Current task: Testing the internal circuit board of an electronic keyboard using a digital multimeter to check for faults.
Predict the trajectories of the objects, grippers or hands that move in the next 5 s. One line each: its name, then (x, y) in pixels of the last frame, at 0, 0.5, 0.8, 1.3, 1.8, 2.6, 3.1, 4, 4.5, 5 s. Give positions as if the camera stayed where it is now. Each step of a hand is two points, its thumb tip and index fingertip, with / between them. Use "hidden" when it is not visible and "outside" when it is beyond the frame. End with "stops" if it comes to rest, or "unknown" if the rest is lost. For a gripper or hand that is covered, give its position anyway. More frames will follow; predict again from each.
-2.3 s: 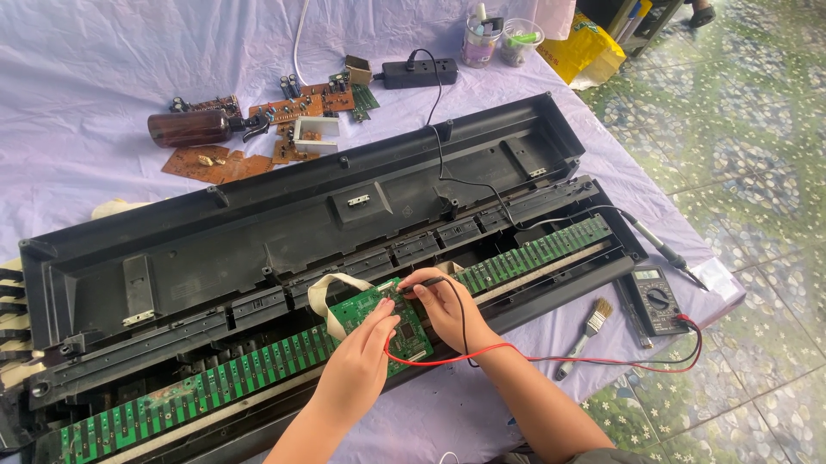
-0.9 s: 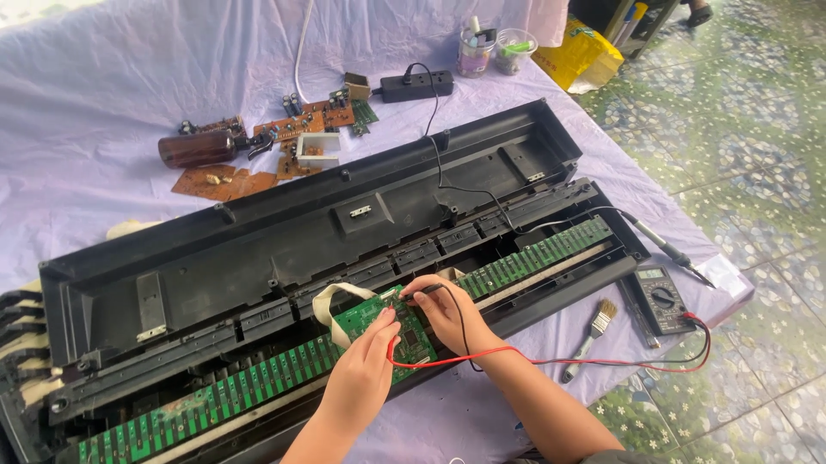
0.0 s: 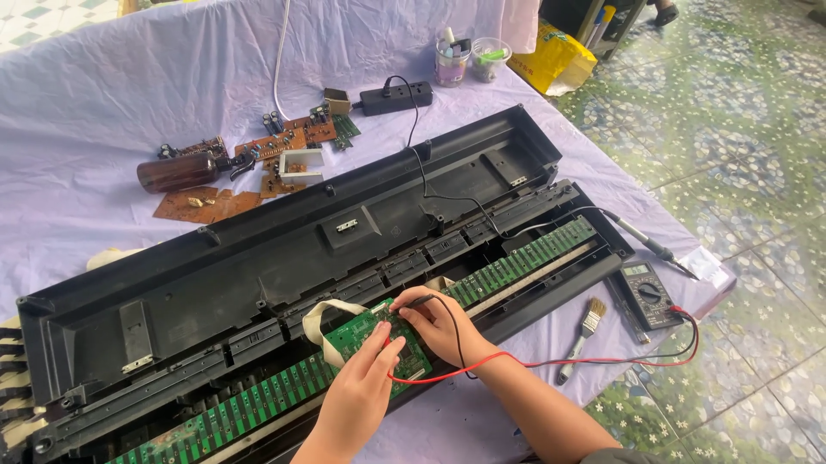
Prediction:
red multimeter probe: (387, 345) (388, 348) (390, 350) (379, 342) (368, 343) (368, 340) (370, 335) (370, 356) stops
black multimeter probe: (414, 303) (411, 304) (411, 302) (412, 304) (409, 306) (409, 311) (409, 306) (410, 310) (400, 321) (400, 327)
left hand: (394, 368)/(402, 341) (403, 368)/(408, 337) (404, 370)/(409, 340) (395, 375)/(407, 355) (389, 373)/(401, 346) (391, 374)/(391, 368) (391, 376)/(394, 366) (381, 371)/(387, 348) stops
right hand: (405, 314)/(397, 307) (404, 313)/(395, 305) (405, 313)/(396, 304) (405, 313)/(397, 307) (400, 309)/(392, 305) (397, 313)/(390, 312) (398, 316)/(389, 308) (398, 321)/(387, 315) (392, 335)/(382, 326) (392, 341)/(383, 332)

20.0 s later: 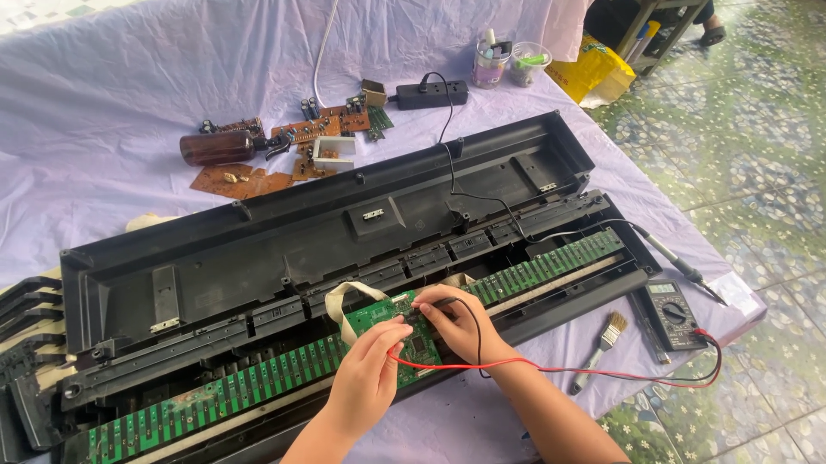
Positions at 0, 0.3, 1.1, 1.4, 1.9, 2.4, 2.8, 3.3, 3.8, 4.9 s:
red multimeter probe: (392, 347) (392, 346) (387, 345) (374, 342) (370, 344) (379, 341) (383, 343) (380, 343) (382, 342) (363, 336)
left hand: (401, 347)/(411, 330) (400, 346)/(410, 330) (392, 345)/(404, 326) (380, 336)/(394, 325) (378, 335)/(390, 324) (386, 342)/(394, 325) (391, 344)/(399, 327) (389, 344)/(396, 327) (391, 344)/(399, 325) (367, 332)/(372, 321)

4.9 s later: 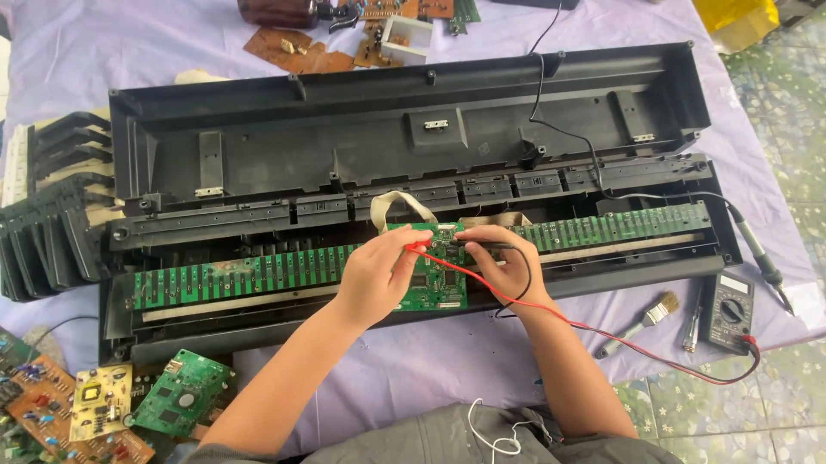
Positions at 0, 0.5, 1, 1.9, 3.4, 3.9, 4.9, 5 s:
red multimeter probe: (416, 247) (418, 251) (417, 255) (420, 260) (433, 272) stops
left hand: (420, 245)/(428, 235) (426, 250)/(432, 240) (422, 249)/(429, 240) (424, 252)/(432, 247) (444, 270)/(451, 267) stops

